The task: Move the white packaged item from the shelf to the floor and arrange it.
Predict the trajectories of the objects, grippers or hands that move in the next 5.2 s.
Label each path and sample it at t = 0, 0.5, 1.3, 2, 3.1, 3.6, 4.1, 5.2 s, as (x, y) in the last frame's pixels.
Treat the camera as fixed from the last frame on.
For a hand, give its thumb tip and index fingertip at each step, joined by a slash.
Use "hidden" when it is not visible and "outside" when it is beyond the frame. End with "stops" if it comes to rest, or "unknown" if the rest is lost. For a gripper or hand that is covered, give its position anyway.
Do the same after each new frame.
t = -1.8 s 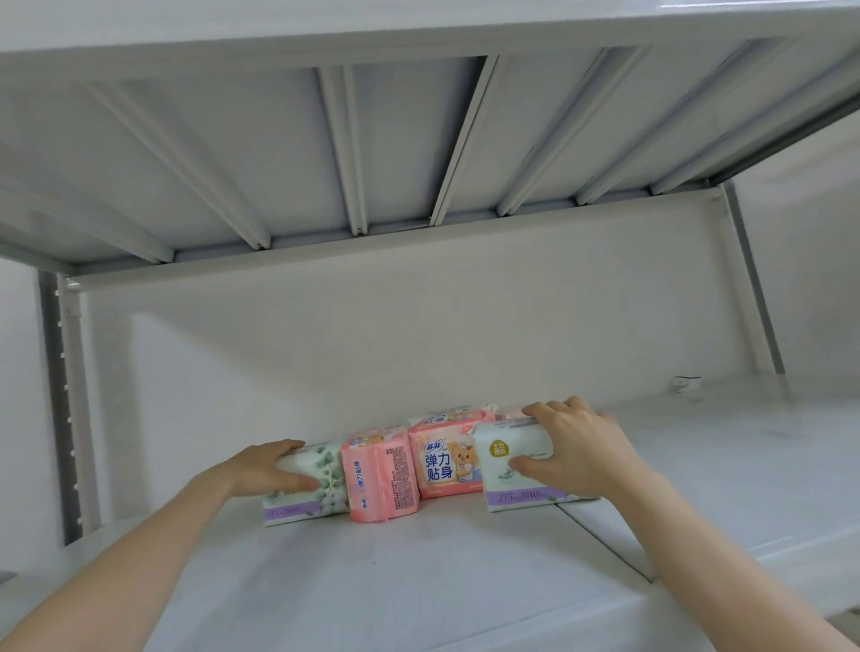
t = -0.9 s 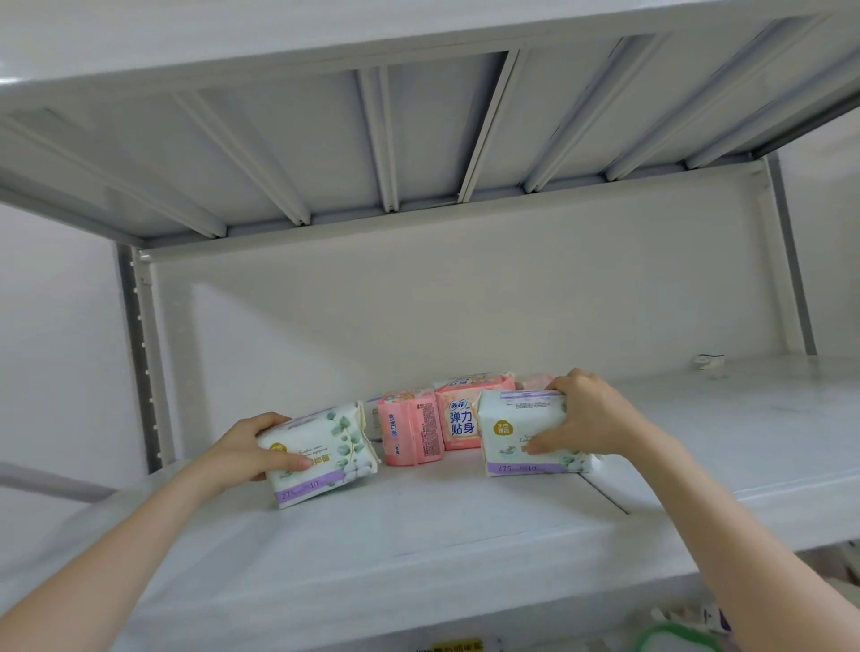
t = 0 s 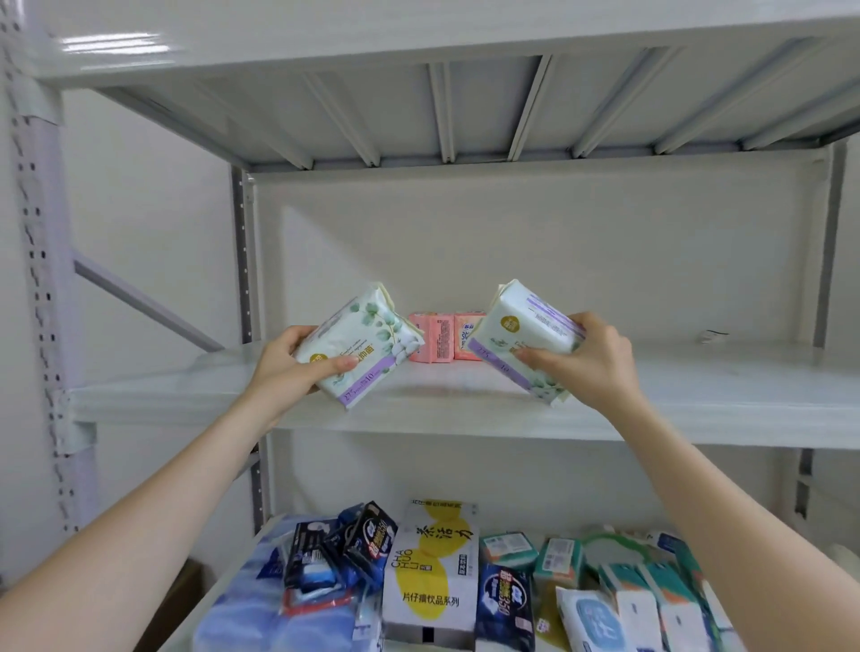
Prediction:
white pad pack with purple stripe: (359, 345) (357, 472) outside outside outside outside outside outside
white pad pack with purple stripe: (528, 340) (570, 512) outside outside outside outside outside outside
left hand: (356, 363)/(332, 332) (350, 517)/(316, 448) outside outside outside outside outside outside
right hand: (520, 352)/(554, 330) (567, 537)/(609, 483) outside outside outside outside outside outside

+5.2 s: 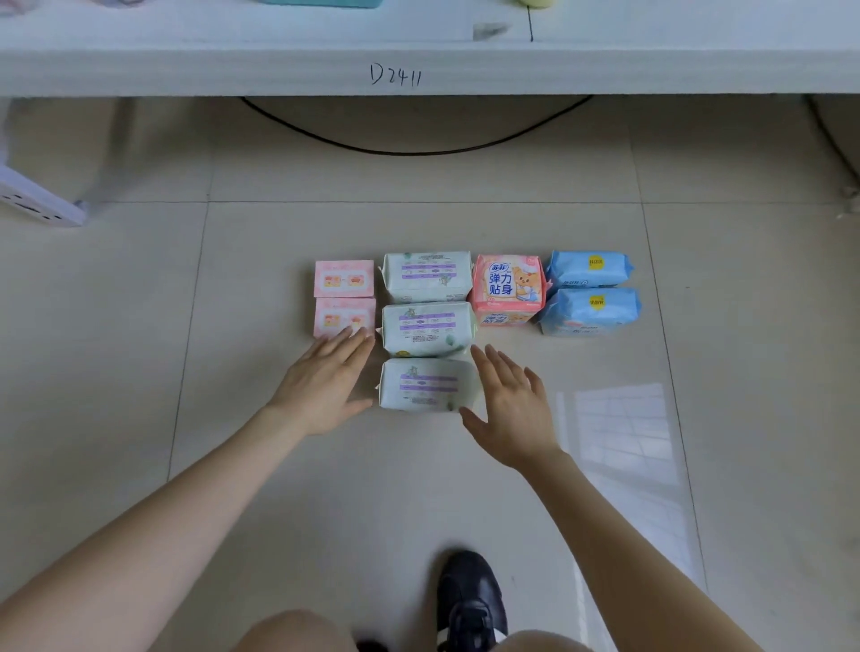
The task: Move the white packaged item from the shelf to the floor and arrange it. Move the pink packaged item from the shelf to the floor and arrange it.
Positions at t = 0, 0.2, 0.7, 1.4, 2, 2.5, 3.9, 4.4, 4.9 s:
left hand: (376, 393)/(370, 327) (364, 407)/(363, 334) (268, 463)/(272, 276) unknown
right hand: (459, 403)/(479, 342) (477, 409)/(491, 347) (622, 398)/(627, 246) unknown

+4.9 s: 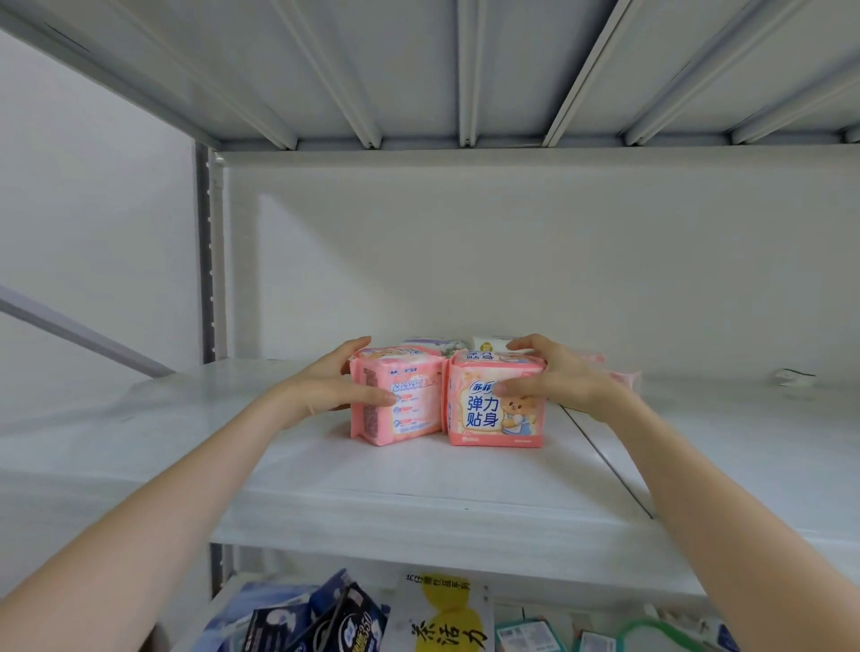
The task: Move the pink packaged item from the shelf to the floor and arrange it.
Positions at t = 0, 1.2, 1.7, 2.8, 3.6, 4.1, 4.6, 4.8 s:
pink pad pack with bear print: (398, 395) (401, 495) outside hidden outside outside outside outside
pink pad pack with bear print: (496, 399) (643, 507) outside hidden hidden hidden hidden hidden
left hand: (392, 402)/(376, 340) (392, 546)/(346, 421) outside unknown
right hand: (494, 394)/(504, 353) (659, 510)/(692, 437) outside unknown

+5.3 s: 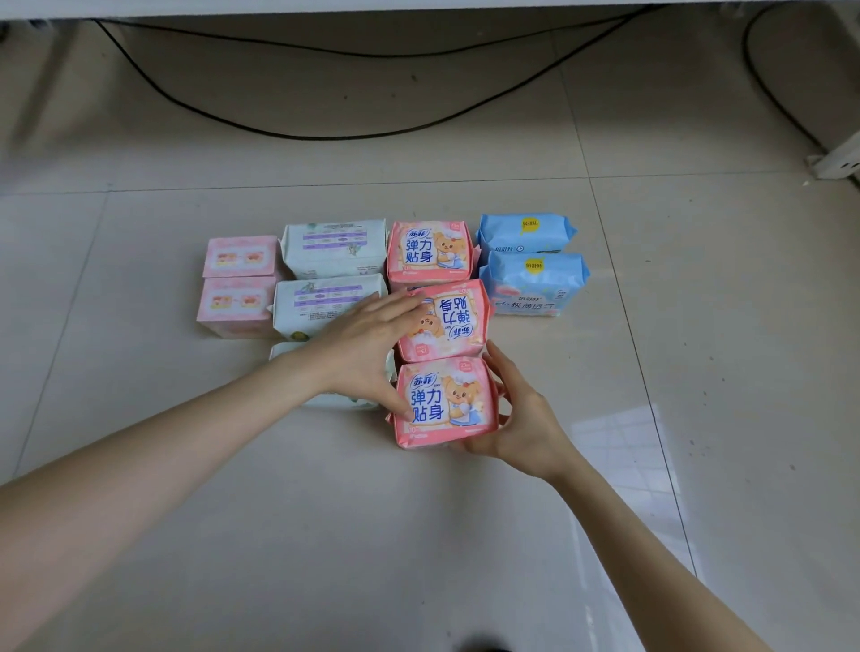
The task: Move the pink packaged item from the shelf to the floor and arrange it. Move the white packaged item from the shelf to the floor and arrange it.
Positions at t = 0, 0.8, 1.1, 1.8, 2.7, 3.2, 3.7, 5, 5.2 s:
pink pad pack with bear print: (443, 320) (437, 313) (438, 302) stops
left hand: (417, 411)/(427, 297) (404, 402)/(414, 300) (373, 382)/(371, 310) unknown
right hand: (455, 443)/(480, 344) (444, 431)/(471, 353) (488, 421)/(488, 345) unknown

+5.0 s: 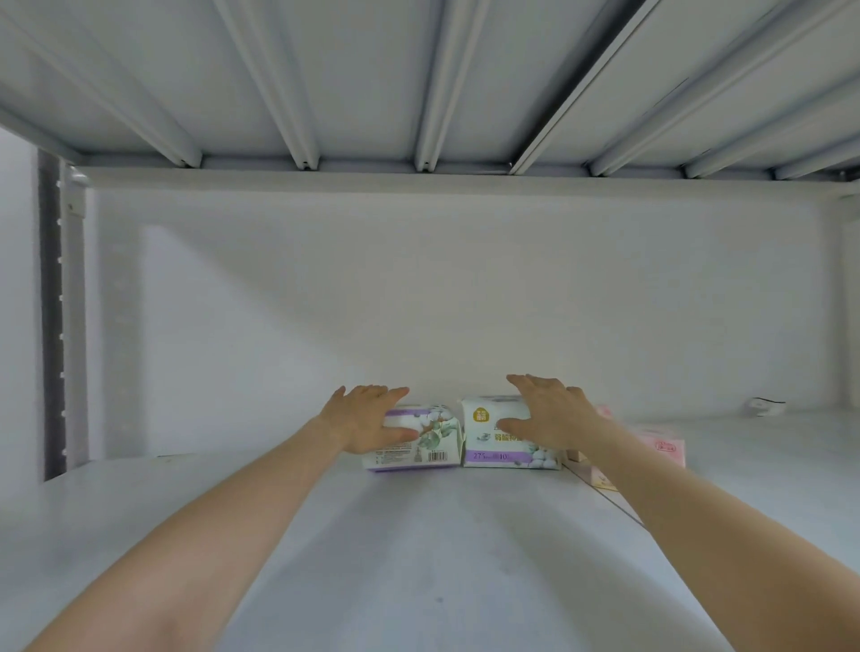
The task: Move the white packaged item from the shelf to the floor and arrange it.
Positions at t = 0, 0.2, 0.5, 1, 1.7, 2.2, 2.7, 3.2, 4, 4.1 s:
white pad pack with purple stripe: (414, 438) (412, 439) (407, 448) (375, 483) (370, 525) (397, 579) hidden hidden hidden hidden
white pad pack with purple stripe: (509, 433) (508, 433) (505, 440) (516, 470) (558, 528) (671, 558) outside hidden hidden hidden
left hand: (416, 431)/(405, 384) (421, 438)/(404, 399) (419, 423)/(410, 418) (379, 465)/(365, 425) (368, 521)/(347, 484) (379, 596)/(333, 502) unknown
right hand: (498, 419)/(509, 372) (495, 429)/(508, 382) (489, 440)/(507, 402) (493, 474)/(515, 432) (581, 566)/(578, 489) (711, 624)/(687, 505) outside unknown

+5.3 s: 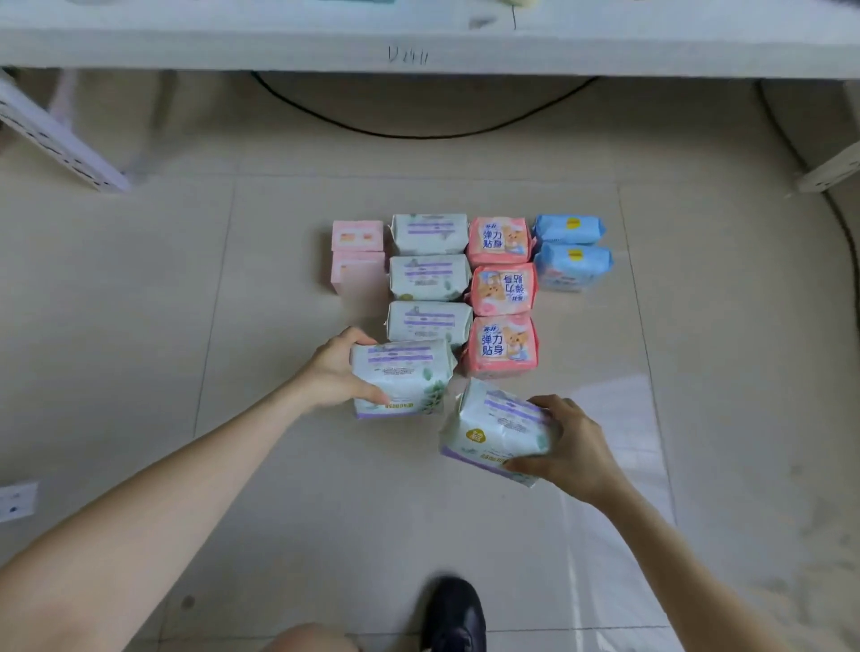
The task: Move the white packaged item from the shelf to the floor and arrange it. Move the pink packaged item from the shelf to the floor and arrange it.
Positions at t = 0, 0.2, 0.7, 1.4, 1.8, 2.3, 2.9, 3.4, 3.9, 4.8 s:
white pad pack with purple stripe: (402, 378) (410, 387) (412, 399) (417, 387) (418, 385) (421, 382) (421, 382) (421, 382) hidden hidden
white pad pack with purple stripe: (499, 430) (479, 438) (447, 440) (426, 426) (425, 425) (425, 435) (425, 435) (425, 435) hidden hidden
left hand: (388, 403)/(375, 352) (398, 405)/(388, 358) (393, 399)/(388, 353) (401, 374)/(400, 364) (400, 375)/(398, 365) (369, 398)/(359, 373) (257, 408)/(262, 257) unknown
right hand: (509, 471)/(524, 409) (488, 474)/(500, 417) (456, 468)/(468, 414) (431, 447)/(456, 402) (429, 444)/(456, 401) (460, 457)/(482, 401) (662, 430)/(705, 211) unknown

